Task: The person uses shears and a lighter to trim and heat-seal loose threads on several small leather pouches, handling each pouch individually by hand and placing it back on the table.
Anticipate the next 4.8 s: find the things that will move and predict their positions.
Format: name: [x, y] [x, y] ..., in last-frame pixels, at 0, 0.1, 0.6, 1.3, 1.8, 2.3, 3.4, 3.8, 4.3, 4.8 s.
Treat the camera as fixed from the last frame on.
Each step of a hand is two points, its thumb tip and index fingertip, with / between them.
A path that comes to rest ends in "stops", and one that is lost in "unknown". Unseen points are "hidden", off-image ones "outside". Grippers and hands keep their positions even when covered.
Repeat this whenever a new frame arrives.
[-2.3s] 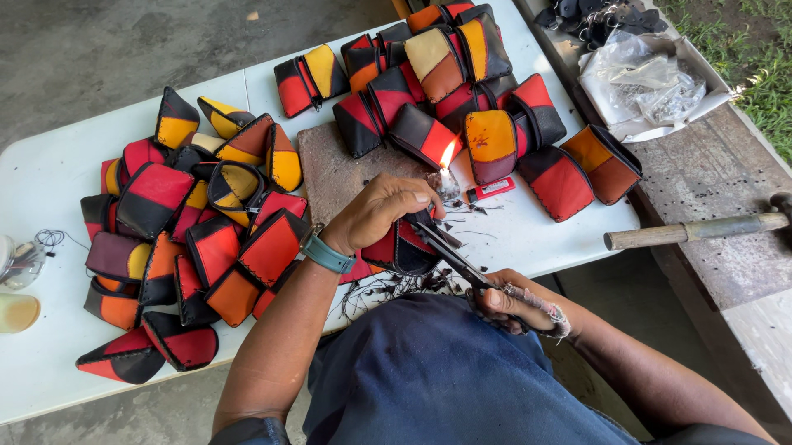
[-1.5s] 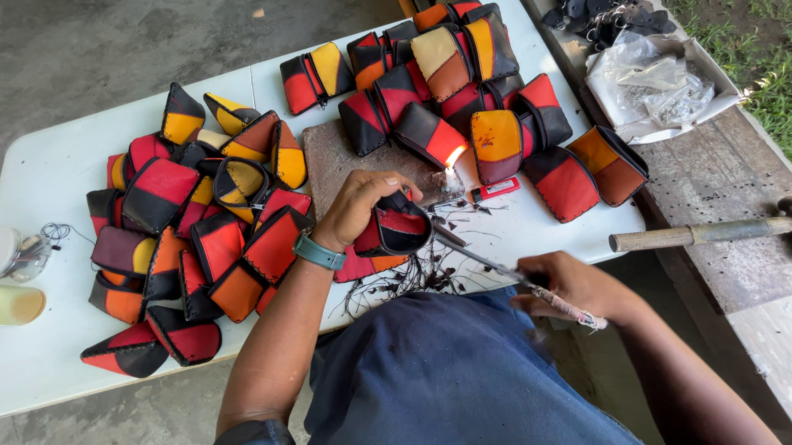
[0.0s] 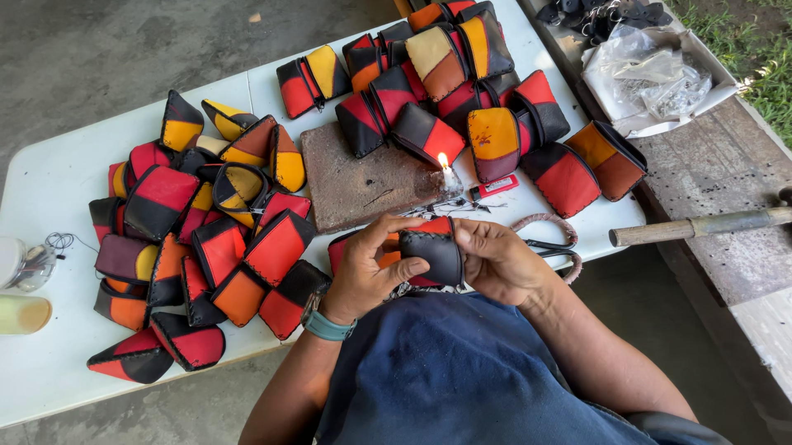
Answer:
black, crimson and red leather pouch: [428, 252] [423, 255] [410, 225] [420, 205] [420, 196] [421, 194] [415, 224] [411, 230] [411, 215] [399, 211]
left hand: [426, 269]/[418, 223] [417, 250]/[405, 224] [396, 208]/[379, 205] [422, 205]/[427, 195] [418, 189]/[430, 181] [420, 187]/[430, 179] [422, 189]/[423, 203] [405, 180]/[418, 202] [398, 232]/[400, 203] [392, 232]/[384, 193]
right hand: [461, 229]/[439, 234] [465, 217]/[442, 221] [419, 272]/[441, 209] [434, 226]/[434, 196] [432, 212]/[433, 186] [434, 208]/[434, 185] [427, 256]/[428, 204] [426, 267]/[425, 213] [423, 257]/[430, 204] [424, 276]/[439, 195]

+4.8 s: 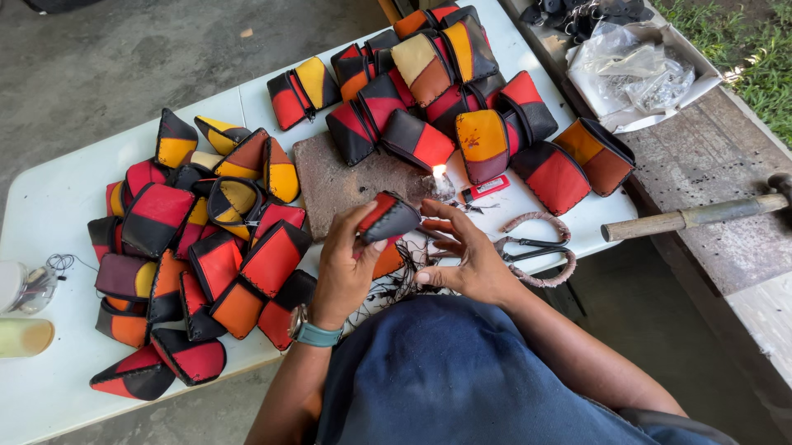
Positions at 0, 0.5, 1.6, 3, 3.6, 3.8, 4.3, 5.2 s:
black, crimson and red leather pouch: [389, 219] [398, 219] [400, 211] [408, 199] [411, 199] [413, 192] [417, 183] [396, 204]
left hand: [383, 240]/[373, 202] [377, 246]/[393, 203] [398, 218]/[384, 190] [416, 183]/[395, 190] [397, 216]/[405, 186] [397, 206]/[406, 180] [404, 192]/[413, 170] [390, 217]/[408, 197]
right hand: [416, 282]/[427, 201] [406, 281]/[428, 193] [403, 248]/[421, 197] [422, 234]/[424, 183] [414, 229]/[412, 194] [415, 226]/[416, 193] [418, 226]/[417, 188] [415, 238]/[426, 197]

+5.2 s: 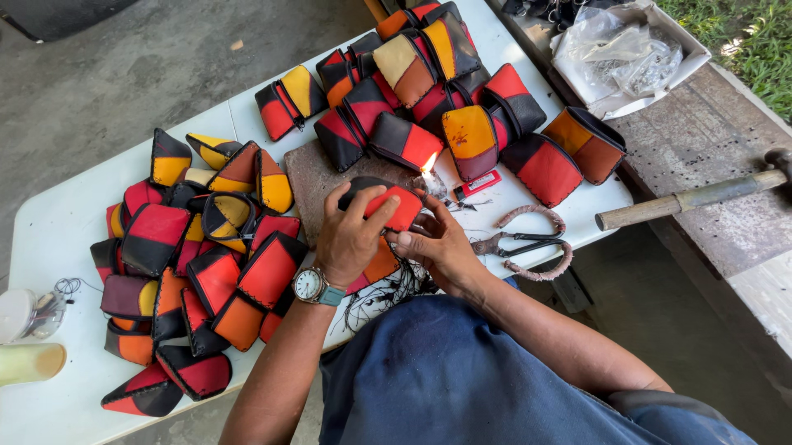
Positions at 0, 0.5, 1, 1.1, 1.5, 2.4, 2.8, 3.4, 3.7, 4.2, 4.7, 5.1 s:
black, crimson and red leather pouch: [384, 204] [371, 219] [371, 204] [374, 204] [382, 196] [397, 184] [399, 185] [400, 186] [401, 186] [390, 200] [380, 229] [389, 244]
left hand: [378, 217]/[395, 197] [368, 248]/[336, 169] [370, 216]/[370, 182] [375, 213]/[375, 183] [389, 195]/[389, 180] [394, 175]/[398, 170] [397, 174]/[401, 172] [398, 174]/[402, 171] [400, 174]/[403, 172] [392, 191]/[398, 187] [383, 223]/[384, 207] [385, 255]/[368, 215]
right hand: [404, 238]/[415, 195] [400, 250]/[390, 212] [392, 247]/[401, 198] [395, 244]/[401, 200] [398, 229]/[405, 194] [407, 213]/[415, 184] [412, 212]/[419, 184] [416, 210]/[420, 185] [418, 211]/[422, 186] [409, 228]/[414, 194] [393, 265]/[403, 203] [400, 282]/[397, 227]

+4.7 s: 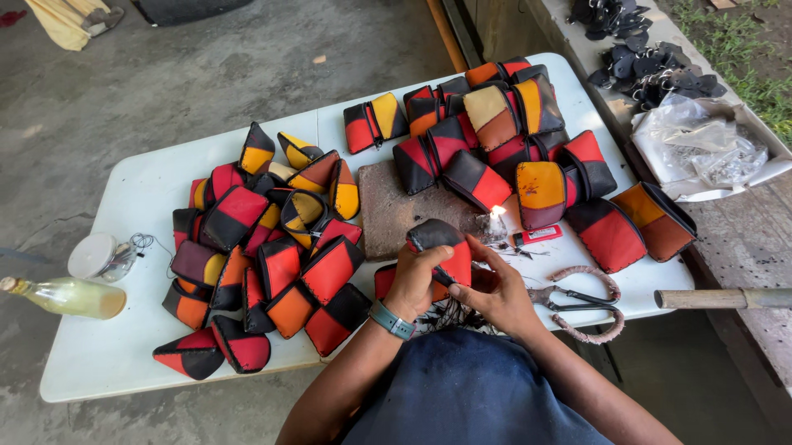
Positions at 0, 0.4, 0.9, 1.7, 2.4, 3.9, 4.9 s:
black, crimson and red leather pouch: [441, 255] [447, 271] [450, 279] [315, 229] [332, 222] stops
maroon and orange leather pouch: [390, 282] [390, 282] [390, 282] [406, 284] [378, 270] [348, 272] [348, 272]
left hand: [449, 250]/[452, 236] [454, 280]/[440, 239] [463, 277]/[447, 247] [350, 249]/[363, 222] [380, 340]/[405, 295] [402, 110]/[357, 75] [393, 125]/[370, 97]
right hand: [452, 291]/[470, 236] [456, 309]/[459, 257] [458, 288]/[454, 266] [441, 312]/[430, 282] [412, 305]/[394, 253] [399, 276]/[395, 238] [446, 287]/[436, 265]

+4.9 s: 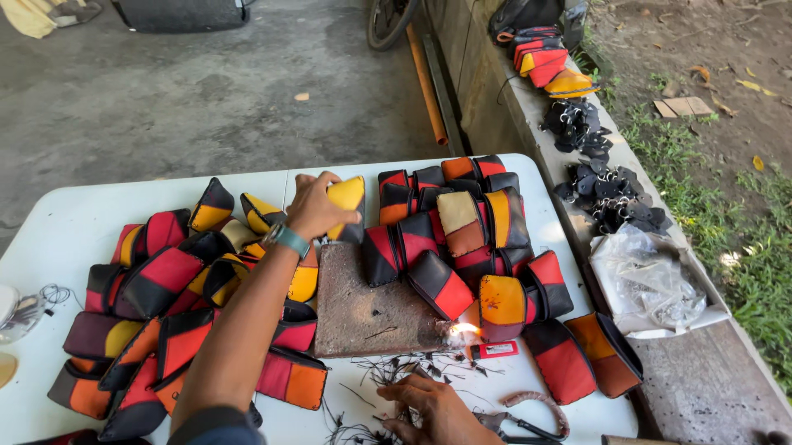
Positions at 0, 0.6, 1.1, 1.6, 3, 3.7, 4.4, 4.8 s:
red and black leather pouch: [312, 213] [345, 314] [345, 316] [302, 275] outside outside outside outside
nested yellow, red and black leather pouches: [345, 206] [379, 297] [377, 296] [374, 299] [366, 318] stops
left hand: [358, 220]/[339, 184] [377, 301]/[360, 262] [364, 312]/[357, 266] [320, 300]/[306, 254] outside/[383, 428] outside/[387, 442] outside outside
right hand: [391, 426]/[383, 395] [355, 399]/[361, 344] [348, 387]/[358, 317] [358, 374]/[370, 313] [407, 427]/[400, 438] outside outside outside

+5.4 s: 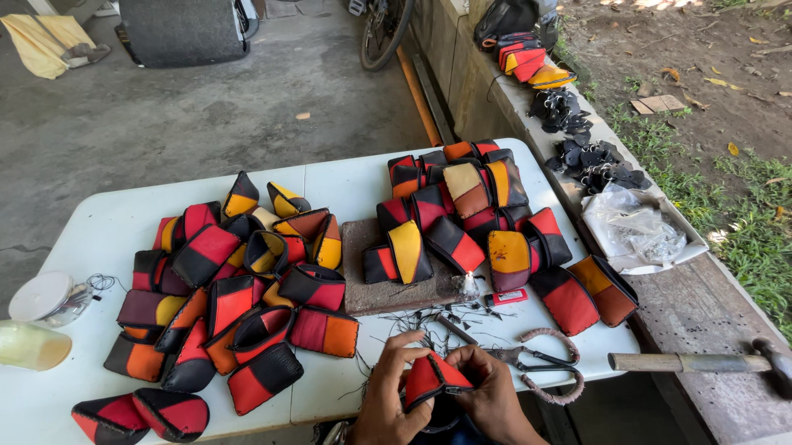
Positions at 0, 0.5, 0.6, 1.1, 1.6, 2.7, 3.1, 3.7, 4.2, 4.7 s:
shears with wrapped handles: [517, 357] [517, 357] [517, 357] [517, 357] [517, 357] [517, 357] [517, 357] [522, 356] [547, 376] [508, 367]
red and black leather pouch: [434, 386] [438, 391] [439, 395] [439, 411] [446, 410] [450, 408] [453, 390] [431, 324] [434, 309] [442, 321]
left hand: [424, 400]/[425, 361] [433, 402]/[433, 361] [435, 402]/[434, 370] [432, 400]/[428, 405] [436, 387]/[443, 391] [453, 375]/[447, 394] [446, 351]/[446, 368] [422, 284]/[425, 300] [440, 268]/[438, 283] [472, 279]/[458, 294]
right hand: [446, 392]/[448, 370] [442, 400]/[449, 361] [449, 394]/[447, 368] [447, 404]/[442, 385] [462, 391]/[471, 404] [459, 397]/[464, 382] [476, 376]/[479, 351] [554, 373]/[538, 343] [522, 405]/[545, 394] [506, 369]/[497, 371]

